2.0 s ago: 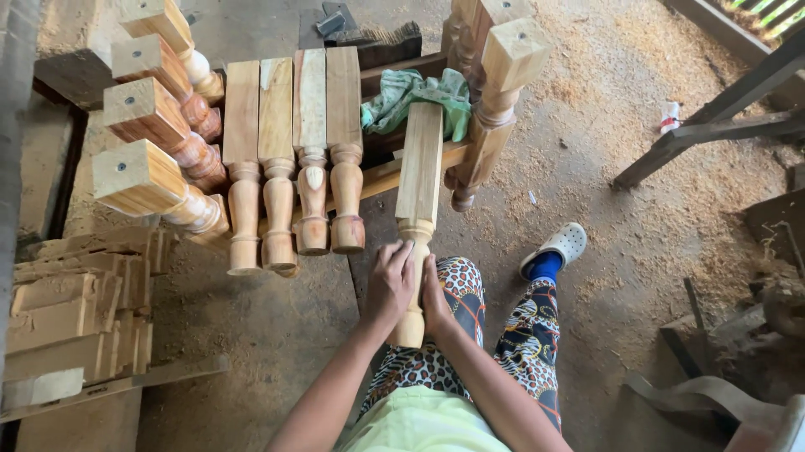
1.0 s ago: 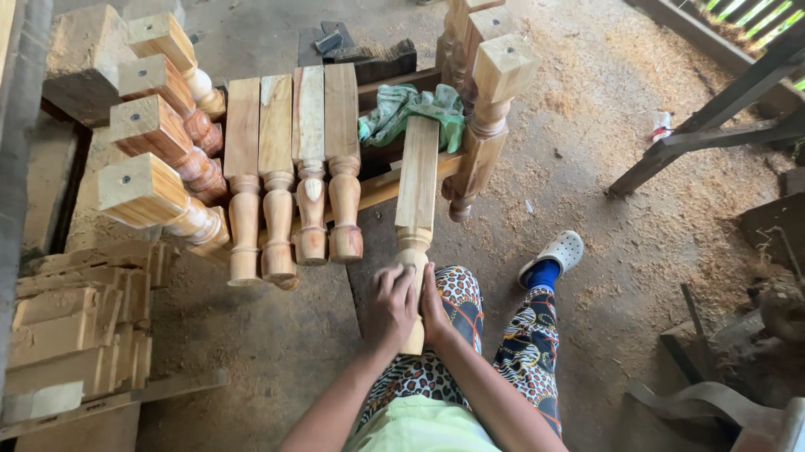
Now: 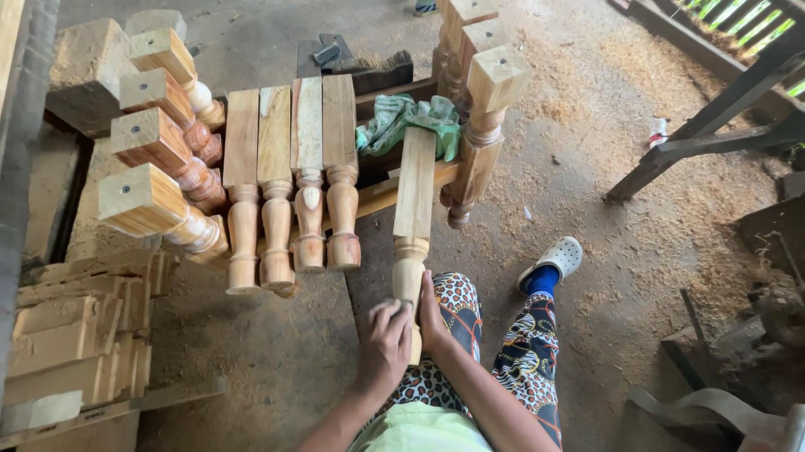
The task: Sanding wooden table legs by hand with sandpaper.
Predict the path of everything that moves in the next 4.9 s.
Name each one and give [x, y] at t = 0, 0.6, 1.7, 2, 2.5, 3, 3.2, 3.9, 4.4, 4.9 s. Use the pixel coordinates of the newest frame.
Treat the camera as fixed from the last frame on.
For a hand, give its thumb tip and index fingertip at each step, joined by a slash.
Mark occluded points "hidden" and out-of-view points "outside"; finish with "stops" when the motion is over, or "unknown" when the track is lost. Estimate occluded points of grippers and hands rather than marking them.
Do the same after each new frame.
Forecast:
pale turned wooden table leg: [413, 230] [415, 231] [411, 235] [407, 231] [416, 227] [414, 221] [412, 223] [375, 278] [354, 331] [357, 320]
small gray piece of sandpaper: [401, 306] [398, 308] [390, 315] [395, 265] [402, 275] [385, 311] [354, 287] [216, 201] [212, 206] [206, 281]
left hand: [410, 320]/[409, 302] [403, 323]/[403, 304] [397, 327]/[398, 309] [400, 276]/[399, 264] [414, 285]/[412, 276] [384, 321]/[386, 307] [361, 292]/[350, 271] [180, 203]/[209, 201] [167, 230]/[186, 216] [192, 307]/[205, 291]
right hand: [429, 274]/[402, 280] [427, 273]/[399, 284] [423, 278]/[399, 282] [425, 273]/[395, 275] [433, 269]/[408, 272] [411, 275]/[410, 277] [416, 283]/[403, 283] [447, 334]/[419, 345] [469, 339]/[420, 364] [464, 275]/[428, 308]

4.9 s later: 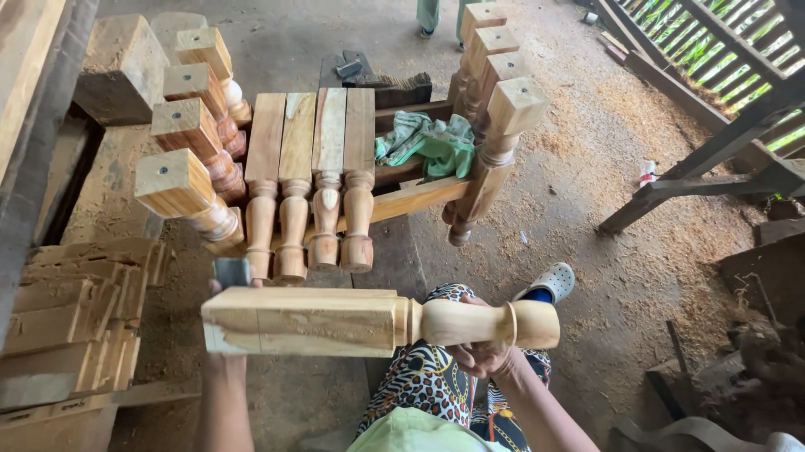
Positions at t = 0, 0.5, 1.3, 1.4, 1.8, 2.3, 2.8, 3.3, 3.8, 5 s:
pale turned wooden table leg: [377, 321] [372, 304] [399, 287] [404, 291] [404, 292] [411, 287] stops
small gray piece of sandpaper: [231, 272] [248, 340] [299, 377] [309, 373] [335, 347] [353, 349] [362, 302] [414, 237] [417, 203] [417, 219]
left hand: [217, 297]/[228, 282] [241, 379]/[251, 362] [290, 380]/[322, 363] [289, 376]/[338, 372] [315, 352]/[334, 356] [350, 369]/[343, 348] [353, 301]/[359, 288] [420, 241]/[421, 229] [425, 210]/[418, 206] [425, 226]/[420, 228]
right hand: [483, 286]/[447, 315] [471, 268]/[435, 274] [432, 263]/[403, 260] [433, 262]/[402, 262] [436, 270]/[410, 267] [442, 274]/[402, 273] [440, 269]/[408, 273] [437, 266]/[407, 280] [438, 264]/[413, 280] [433, 263]/[406, 279]

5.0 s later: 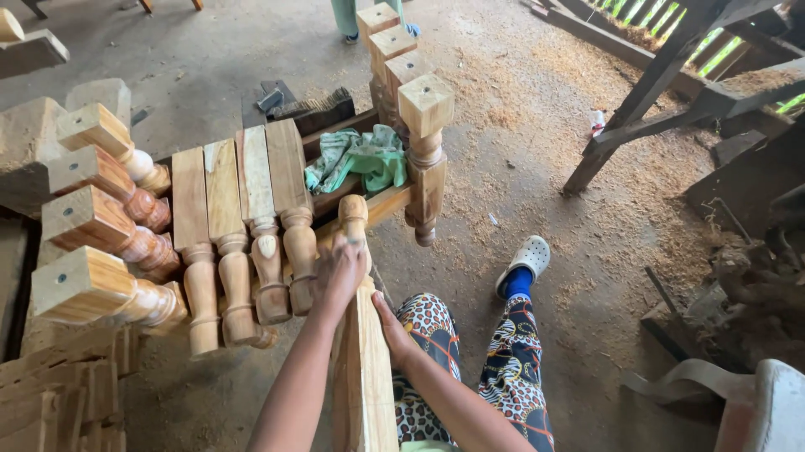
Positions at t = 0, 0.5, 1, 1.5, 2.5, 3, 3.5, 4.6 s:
small gray piece of sandpaper: [353, 245] [352, 234] [352, 234] [361, 228] [359, 226] [361, 230] [356, 224] [358, 235]
left hand: [363, 251]/[360, 253] [361, 239]/[351, 243] [356, 239]/[354, 238] [370, 236]/[366, 234] [368, 237]/[365, 239] [370, 237]/[367, 235] [363, 232]/[360, 233] [369, 240]/[364, 239]

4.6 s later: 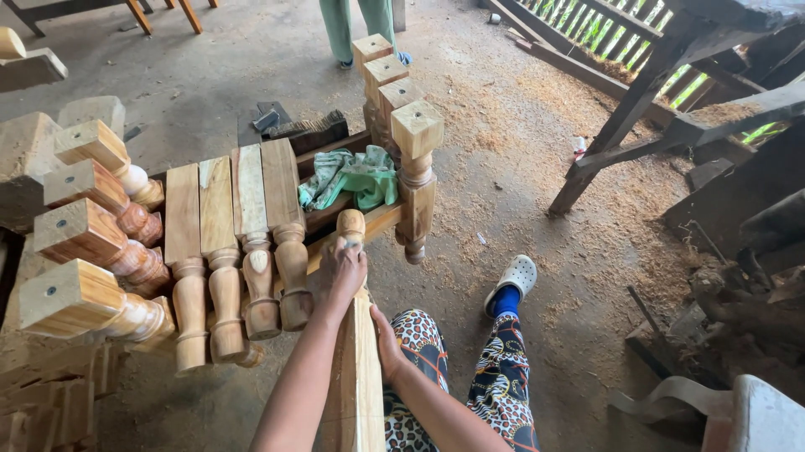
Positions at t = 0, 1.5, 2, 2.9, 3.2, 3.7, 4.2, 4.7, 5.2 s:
left hand: [362, 253]/[357, 252] [351, 250]/[341, 252] [352, 244]/[345, 245] [351, 241]/[342, 246] [351, 259]/[348, 257] [349, 257]/[346, 253] [349, 256]/[346, 252] [351, 242]/[343, 247] [352, 270]/[343, 258]
right hand: [375, 307]/[358, 321] [356, 325]/[338, 326] stops

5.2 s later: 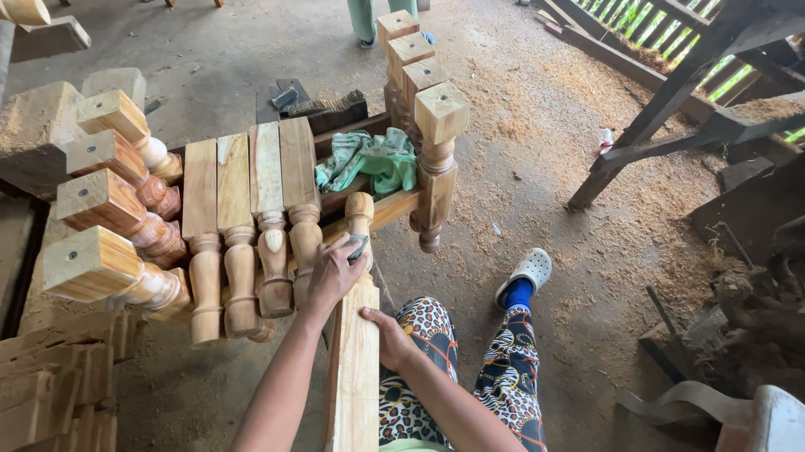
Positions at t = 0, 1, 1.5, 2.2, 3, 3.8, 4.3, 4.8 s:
small gray piece of sandpaper: [356, 246] [360, 228] [360, 230] [362, 242] [361, 225] [359, 242] [360, 240] [364, 224]
left hand: [365, 256]/[358, 244] [371, 240]/[364, 240] [369, 242]/[363, 235] [368, 254]/[362, 249] [368, 240]/[363, 230] [369, 251]/[362, 243] [370, 248]/[367, 245] [371, 236]/[367, 227]
right hand: [366, 311]/[350, 314] [362, 312]/[350, 308] [363, 312]/[351, 307] [364, 313]/[352, 310] [365, 311]/[351, 311] [364, 311]/[352, 313] [362, 310]/[357, 302] [383, 291]/[354, 305]

